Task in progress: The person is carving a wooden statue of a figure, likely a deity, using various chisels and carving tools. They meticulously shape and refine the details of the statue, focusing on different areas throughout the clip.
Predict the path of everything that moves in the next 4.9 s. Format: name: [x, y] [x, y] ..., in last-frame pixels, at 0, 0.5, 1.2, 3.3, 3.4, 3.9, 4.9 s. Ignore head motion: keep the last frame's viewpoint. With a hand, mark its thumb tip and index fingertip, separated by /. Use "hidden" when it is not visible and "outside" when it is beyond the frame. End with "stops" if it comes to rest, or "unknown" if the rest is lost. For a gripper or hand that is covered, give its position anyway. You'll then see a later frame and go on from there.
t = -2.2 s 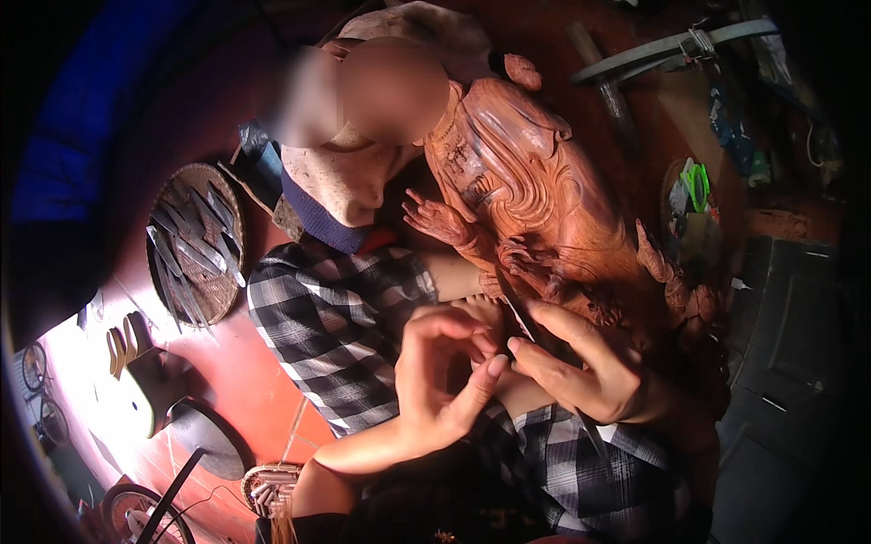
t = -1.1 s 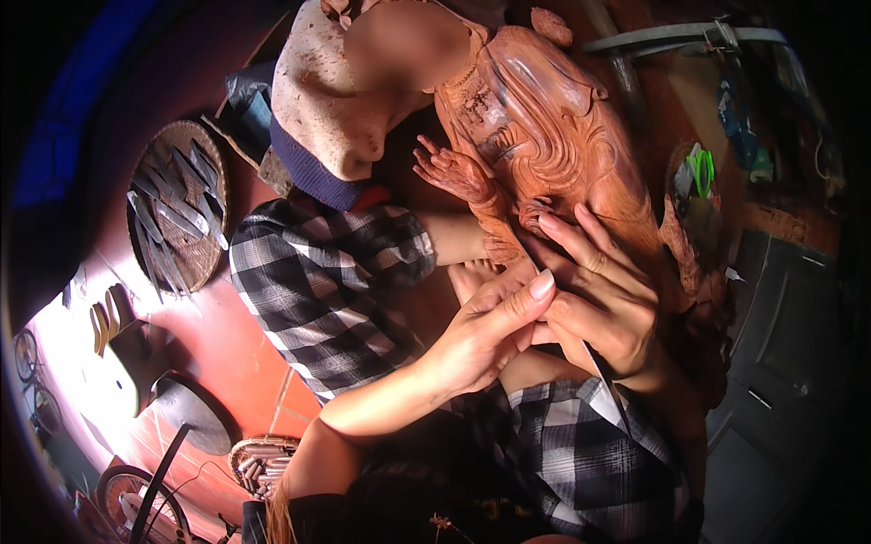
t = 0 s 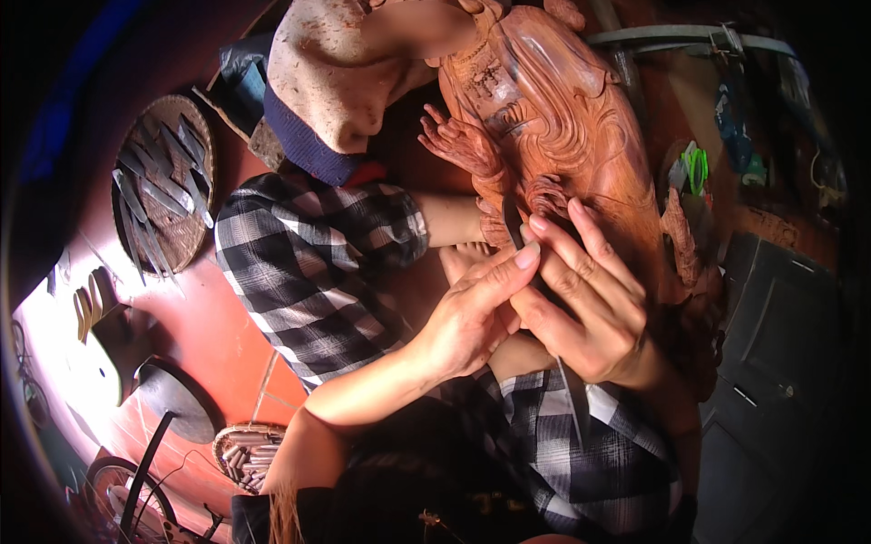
flat dark steel scraper blade: [544, 316] [527, 310] [513, 343] [540, 334] [508, 320] [513, 341] [571, 304]
left hand: [517, 245]/[554, 233] [499, 253]/[534, 227] [483, 311]/[531, 279] [472, 260]/[533, 248] [455, 251]/[518, 243] [436, 256]/[516, 259] [510, 247]/[570, 247]
right hand: [533, 290]/[527, 280] [515, 315]/[519, 293] [503, 344]/[500, 327] [529, 339]/[537, 330] [504, 330]/[512, 315] [506, 349]/[516, 336] [560, 333]/[566, 310]

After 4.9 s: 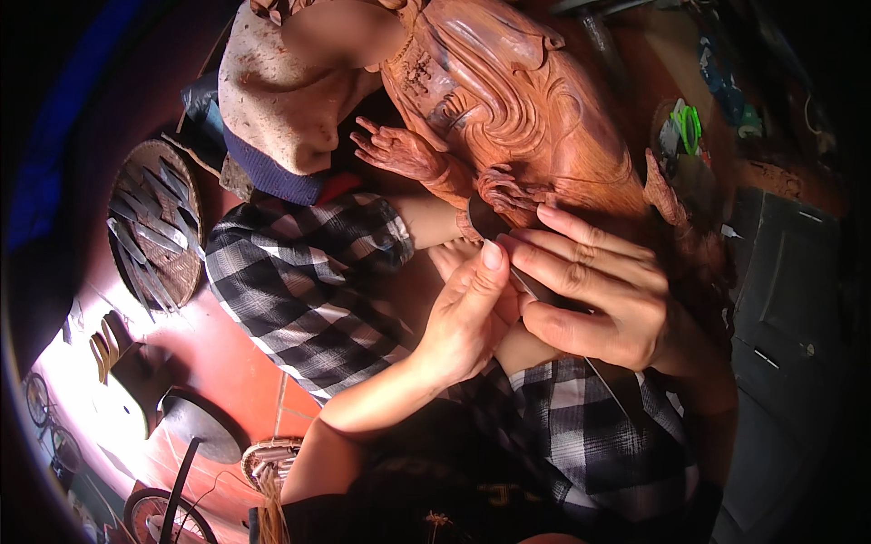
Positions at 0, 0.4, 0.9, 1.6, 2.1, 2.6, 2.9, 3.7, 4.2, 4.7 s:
flat dark steel scraper blade: [550, 299] [545, 316] [565, 378] [524, 291] [645, 291] [628, 311] [619, 311] [612, 320] [607, 318] [599, 305]
left hand: [476, 248]/[545, 238] [495, 272]/[543, 253] [532, 367]/[580, 329] [544, 370]/[541, 361] [540, 361]/[462, 307] [547, 259]/[413, 164] [544, 250]/[423, 164] [549, 256]/[459, 166] [540, 254]/[481, 173] [525, 240]/[480, 175]
right hand: [542, 331]/[543, 308] [534, 341]/[540, 324] [562, 403]/[546, 400] [569, 281]/[556, 220] [640, 386]/[616, 277] [574, 299]/[594, 289] [565, 296]/[584, 292] [567, 293]/[576, 296] [562, 290]/[570, 296] [548, 274]/[557, 282]

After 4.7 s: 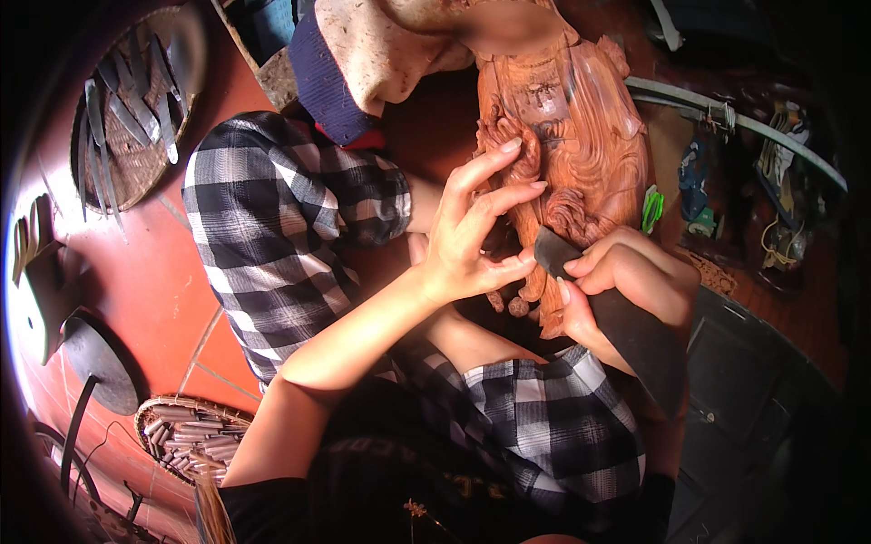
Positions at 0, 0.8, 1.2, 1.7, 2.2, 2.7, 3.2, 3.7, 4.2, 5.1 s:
flat dark steel scraper blade: [618, 313] [628, 311] [631, 315] [629, 301] [627, 304] [620, 302] [407, 339] [395, 345] [441, 383] [505, 321]
left hand: [535, 251]/[534, 185] [547, 258]/[543, 189] [548, 257]/[546, 193] [546, 259]/[542, 190] [549, 263]/[540, 194] [541, 253]/[533, 188] [498, 301]/[514, 278] [371, 397]/[373, 385] [439, 322]/[450, 295] [484, 222]/[505, 216]
right hand: [576, 282]/[596, 288] [588, 288]/[607, 291] [589, 294]/[608, 293] [586, 276]/[606, 281] [586, 276]/[602, 285] [576, 270]/[598, 282] [437, 342]/[443, 322] [427, 375]/[421, 337] [429, 395]/[432, 389] [463, 384]/[488, 353]

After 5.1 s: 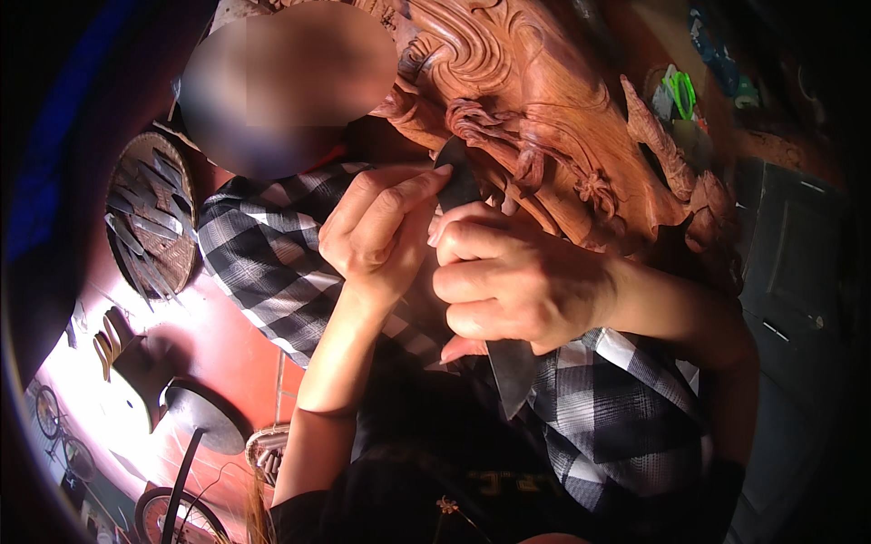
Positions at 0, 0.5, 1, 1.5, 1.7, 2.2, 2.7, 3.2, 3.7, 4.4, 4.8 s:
flat dark steel scraper blade: [486, 279] [516, 285] [537, 282] [494, 328] [471, 324] [476, 266] [468, 238] [465, 225] [491, 242] [495, 247] [502, 230]
left hand: [431, 183]/[434, 169] [447, 211]/[454, 184] [458, 209]/[466, 180] [492, 258]/[481, 235] [482, 242]/[470, 229] [465, 216]/[457, 185] [427, 194]/[444, 165] [412, 179]/[430, 148] [438, 202]/[450, 178] [460, 222]/[461, 194] [464, 203]/[468, 172]
right hand: [461, 360]/[479, 320] [489, 384]/[520, 329] [503, 376]/[539, 319] [477, 403]/[491, 371] [454, 373]/[459, 360] [464, 275]/[458, 259] [454, 248]/[444, 219] [457, 244]/[450, 221] [485, 264]/[482, 242] [493, 270]/[501, 258] [497, 245]/[497, 242]

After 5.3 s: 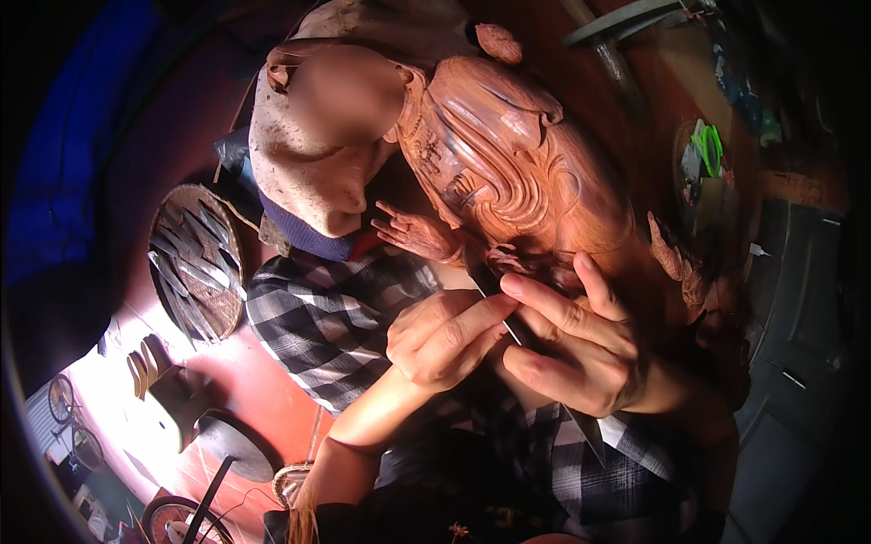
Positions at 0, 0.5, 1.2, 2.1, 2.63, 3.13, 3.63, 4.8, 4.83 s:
flat dark steel scraper blade: [525, 340] [522, 346] [504, 370] [506, 364] [498, 369] [471, 398] [426, 330] [406, 285] [405, 286]
left hand: [505, 312]/[502, 290] [507, 320]/[506, 298] [520, 335]/[508, 313] [517, 315]/[508, 296] [508, 312]/[500, 295] [500, 336]/[481, 316] [478, 293]/[428, 255] [448, 250]/[444, 221] [448, 250]/[445, 221]
right hand: [521, 360]/[524, 353] [519, 364]/[518, 352] [468, 448]/[509, 434] [500, 424]/[507, 420] [497, 433]/[502, 424] [454, 445]/[459, 437] [408, 342]/[412, 337] [372, 298]/[382, 295] [369, 299]/[379, 295]

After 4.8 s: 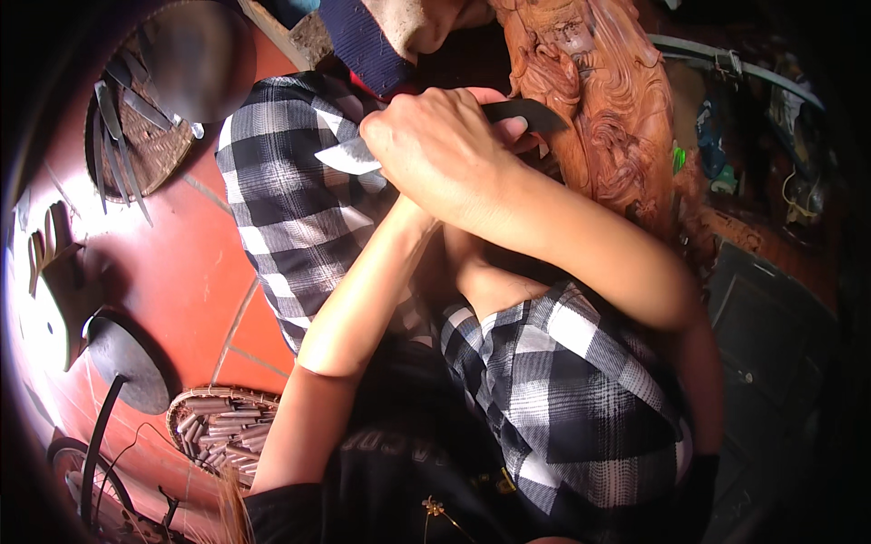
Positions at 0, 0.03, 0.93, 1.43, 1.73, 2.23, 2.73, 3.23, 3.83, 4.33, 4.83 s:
flat dark steel scraper blade: [442, 136] [441, 137] [452, 158] [455, 147] [456, 179] [520, 187] [565, 226] [572, 227] [553, 226] [503, 175] [479, 203]
left hand: [508, 115]/[499, 95] [508, 115]/[500, 94] [536, 135]/[522, 95] [537, 134]/[520, 95] [541, 163]/[516, 116] [551, 152]/[547, 119] [566, 150]/[575, 124] [551, 151]/[574, 125] [562, 163]/[560, 132] [559, 151]/[533, 125] [546, 162]/[519, 154]
right hand: [400, 137]/[409, 139] [399, 136]/[407, 138] [405, 175]/[416, 165] [410, 158]/[411, 148] [396, 213]/[415, 202] [481, 262]/[484, 244] [508, 287]/[539, 271] [538, 304]/[568, 284] [525, 303]/[533, 281] [455, 259]/[462, 232] [451, 191]/[439, 164]

